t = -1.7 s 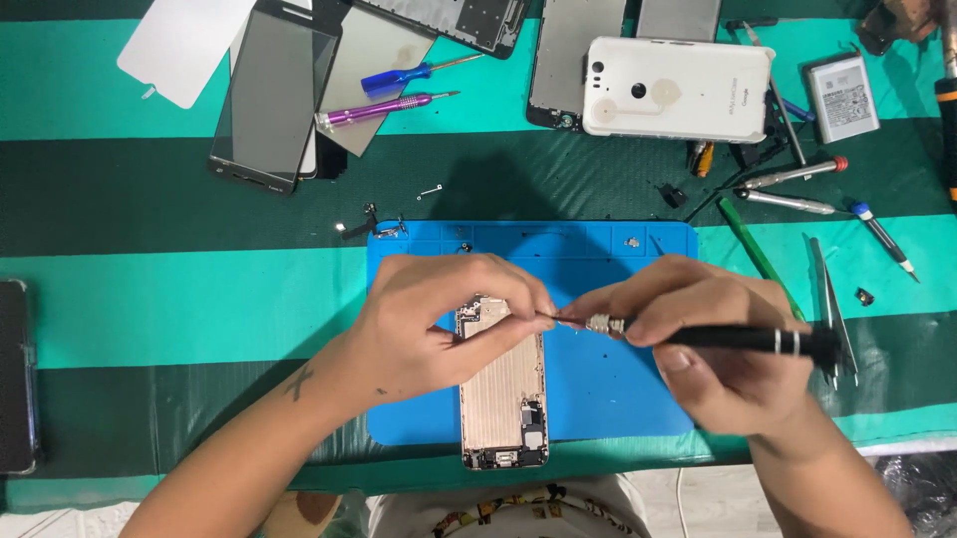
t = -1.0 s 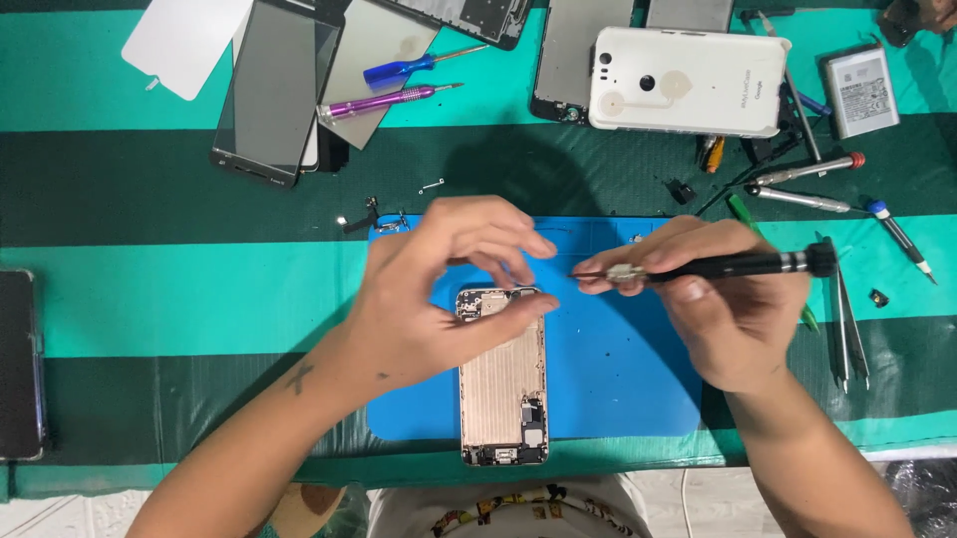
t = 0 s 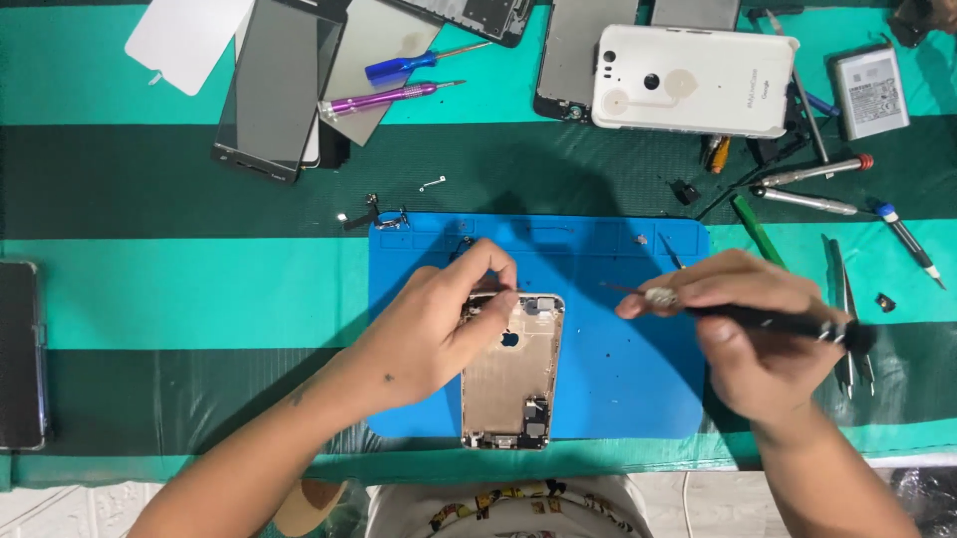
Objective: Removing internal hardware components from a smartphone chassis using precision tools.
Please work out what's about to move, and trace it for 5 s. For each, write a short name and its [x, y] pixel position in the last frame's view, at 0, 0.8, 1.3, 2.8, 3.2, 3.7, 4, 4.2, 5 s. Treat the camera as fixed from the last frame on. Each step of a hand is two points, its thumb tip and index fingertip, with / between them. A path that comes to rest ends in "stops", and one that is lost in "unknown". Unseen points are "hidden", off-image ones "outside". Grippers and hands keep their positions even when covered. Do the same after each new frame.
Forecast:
black precision screwdriver: [748, 317] [691, 383] [691, 404] [664, 425] [676, 421] [678, 397] [681, 382] [658, 359] [634, 298]
rose gold phone chassis: [510, 372] [498, 390] [508, 391] [509, 391] [510, 391] [511, 392] [511, 395] [511, 397] [518, 413]
left hand: [514, 303]/[506, 304] [544, 345]/[546, 324] [544, 338]/[550, 317] [542, 334]/[550, 317] [542, 335]/[549, 314] [541, 335]/[550, 314] [543, 335]/[551, 312] [540, 325]/[550, 311] [556, 326]/[565, 320]
right hand: [704, 316]/[678, 301] [638, 372]/[618, 367] [638, 385]/[620, 375] [607, 394]/[603, 373] [619, 395]/[604, 372] [618, 383]/[659, 356] [618, 383]/[642, 344] [693, 391]/[718, 363] [667, 305]/[665, 241]

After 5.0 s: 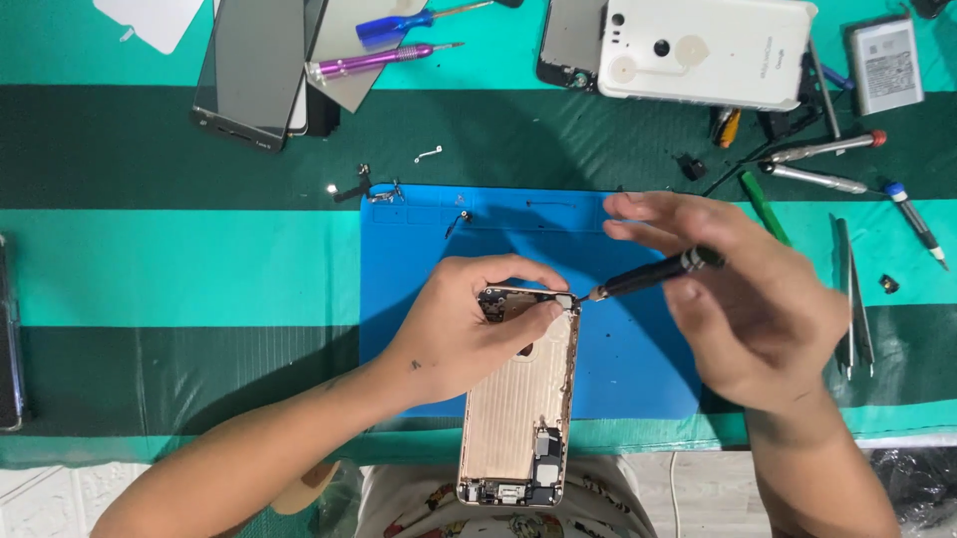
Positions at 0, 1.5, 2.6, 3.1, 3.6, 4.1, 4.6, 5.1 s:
black precision screwdriver: [646, 276] [649, 268] [677, 250] [675, 253] [651, 289] [619, 327] [651, 312] [655, 311]
left hand: [559, 306]/[568, 301] [561, 309]/[567, 298] [562, 309]/[580, 298] [561, 310]/[582, 300] [562, 311]/[582, 302] [571, 321]/[585, 315] stops
right hand: [680, 284]/[682, 216] [674, 281]/[664, 205] [710, 248]/[737, 149] [706, 253]/[726, 164] [661, 305]/[697, 241] [630, 357]/[620, 340] [679, 318]/[673, 283] [680, 312]/[674, 282]

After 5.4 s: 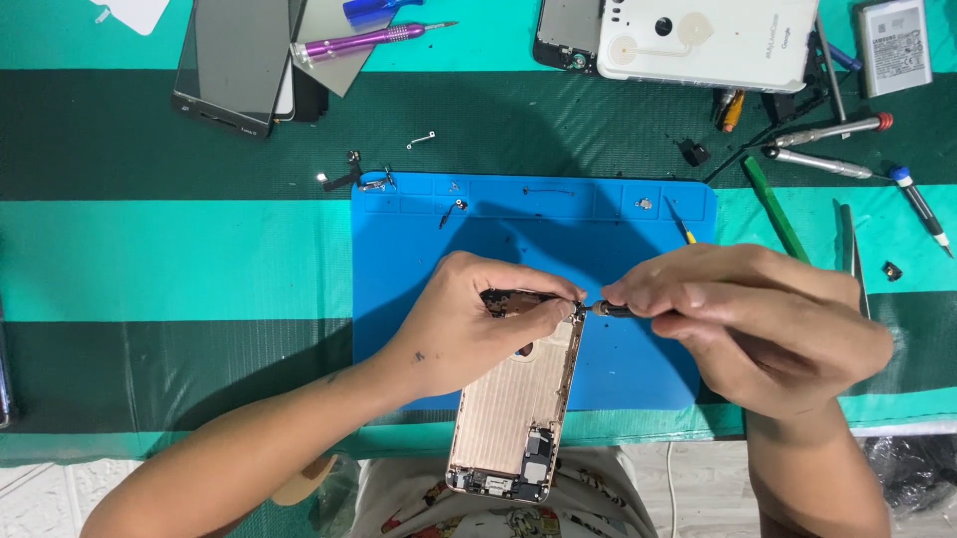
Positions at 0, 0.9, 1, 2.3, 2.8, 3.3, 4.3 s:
black precision screwdriver: [625, 311] [665, 287] [663, 287] [609, 318] [613, 323] [625, 319] [661, 303]
right hand: [677, 319]/[673, 293] [679, 308]/[701, 249] [679, 309]/[704, 247] [652, 343]/[625, 327] [629, 370]/[626, 340] [643, 369]/[630, 332] [682, 315]/[694, 288]

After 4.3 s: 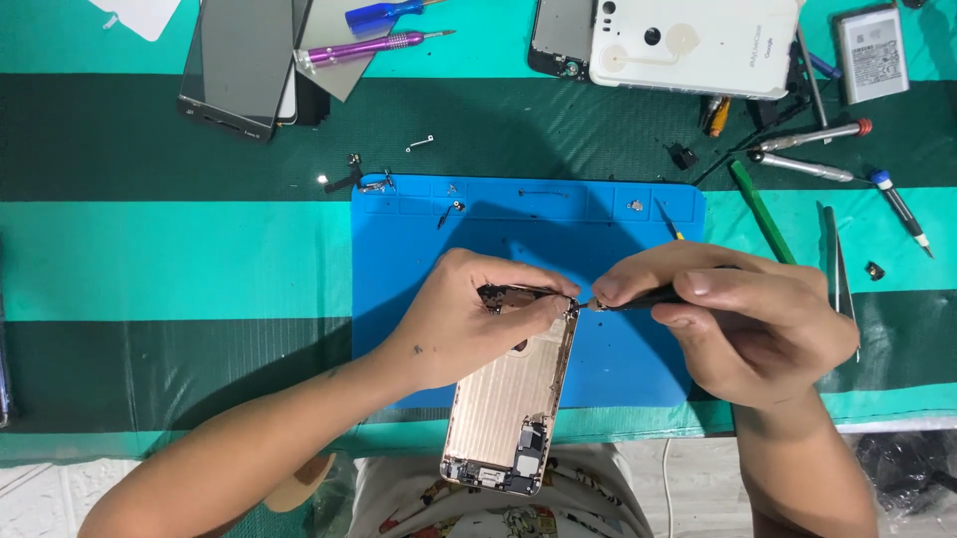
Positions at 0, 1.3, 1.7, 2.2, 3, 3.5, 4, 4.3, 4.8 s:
black precision screwdriver: [650, 297] [711, 201] [689, 195] [692, 188] [596, 344] [619, 346] [720, 353] [712, 361] [704, 364]
rose gold phone chassis: [508, 390] [515, 359] [508, 364] [508, 365] [506, 375] stops
left hand: [563, 305]/[583, 299] [547, 299]/[563, 270] [538, 297]/[551, 270] [534, 296]/[534, 279] [548, 312]/[568, 313] [547, 321]/[561, 318] [558, 312]/[571, 310] stops
right hand: [671, 309]/[680, 281] [673, 203]/[670, 192] [671, 201]/[670, 194] [680, 199]/[684, 185] [571, 320]/[564, 305] [575, 328]/[560, 319] [719, 371]/[792, 367] [704, 373]/[781, 382] [685, 386]/[763, 389]

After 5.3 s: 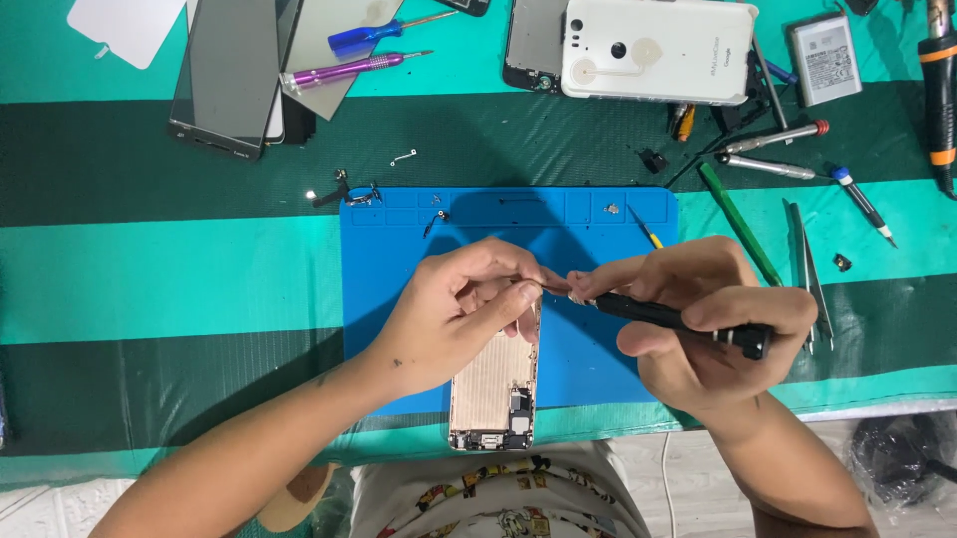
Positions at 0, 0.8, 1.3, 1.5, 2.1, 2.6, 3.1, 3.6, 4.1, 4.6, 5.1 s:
black precision screwdriver: [655, 314] [666, 301] [645, 313] [643, 308] [633, 310] [628, 320] [627, 322] [624, 328] [624, 335] [626, 330] [640, 337]
rose gold phone chassis: [493, 374] [495, 366] [504, 360] [508, 352] [510, 362] [511, 370] stops
left hand: [530, 294]/[542, 286] [496, 286]/[490, 267] [507, 290]/[500, 287] [517, 292]/[512, 266] [526, 298]/[534, 278] [525, 305]/[544, 282] [529, 310]/[545, 280] [526, 305]/[546, 280] stops
right hand: [638, 332]/[703, 323] [651, 326]/[713, 291] [632, 342]/[694, 304] [628, 331]/[695, 304] [615, 333]/[678, 304] [615, 346]/[680, 323] [609, 349]/[680, 325] [608, 358]/[669, 333] [610, 355]/[665, 353] [617, 343]/[678, 341] [601, 358]/[623, 305]

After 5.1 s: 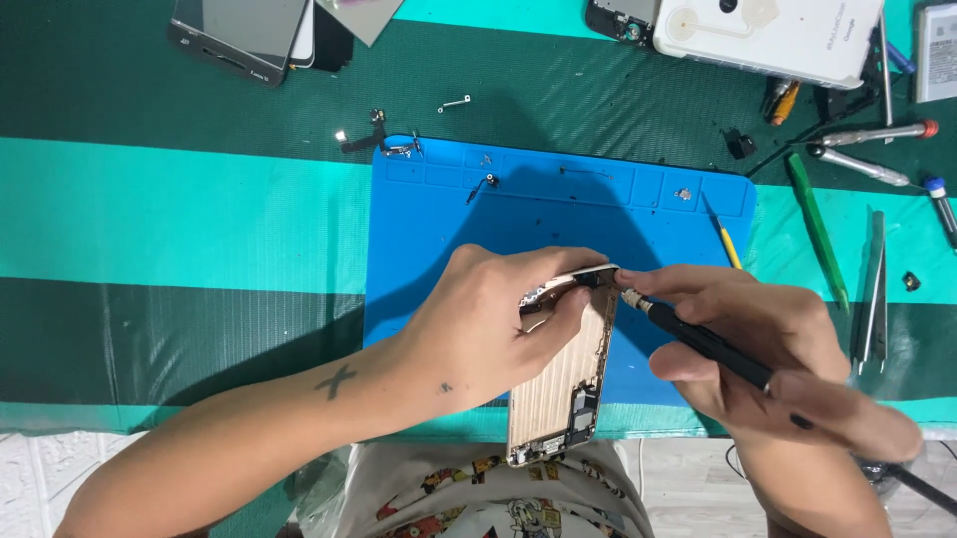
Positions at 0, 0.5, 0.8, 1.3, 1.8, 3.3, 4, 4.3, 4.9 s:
black precision screwdriver: [709, 345] [710, 355] [700, 341] [707, 325] [704, 331] [704, 301] [698, 306] [702, 293] [696, 301]
rose gold phone chassis: [559, 368] [561, 372] [561, 373] [559, 372] [561, 374] [562, 392] [558, 393] [556, 388] [555, 386]
left hand: [584, 292]/[612, 266] [579, 287]/[612, 268] [578, 289]/[615, 280] [576, 288]/[609, 272] [577, 286]/[611, 271] [587, 301]/[610, 279] [585, 303]/[607, 284] stops
right hand: [659, 362]/[691, 306] [702, 375]/[768, 388] [693, 377]/[771, 396] [712, 344]/[805, 354] [695, 343]/[762, 375] [689, 335]/[750, 293] [693, 336]/[729, 304] [727, 315]/[749, 269] [690, 326]/[720, 298]

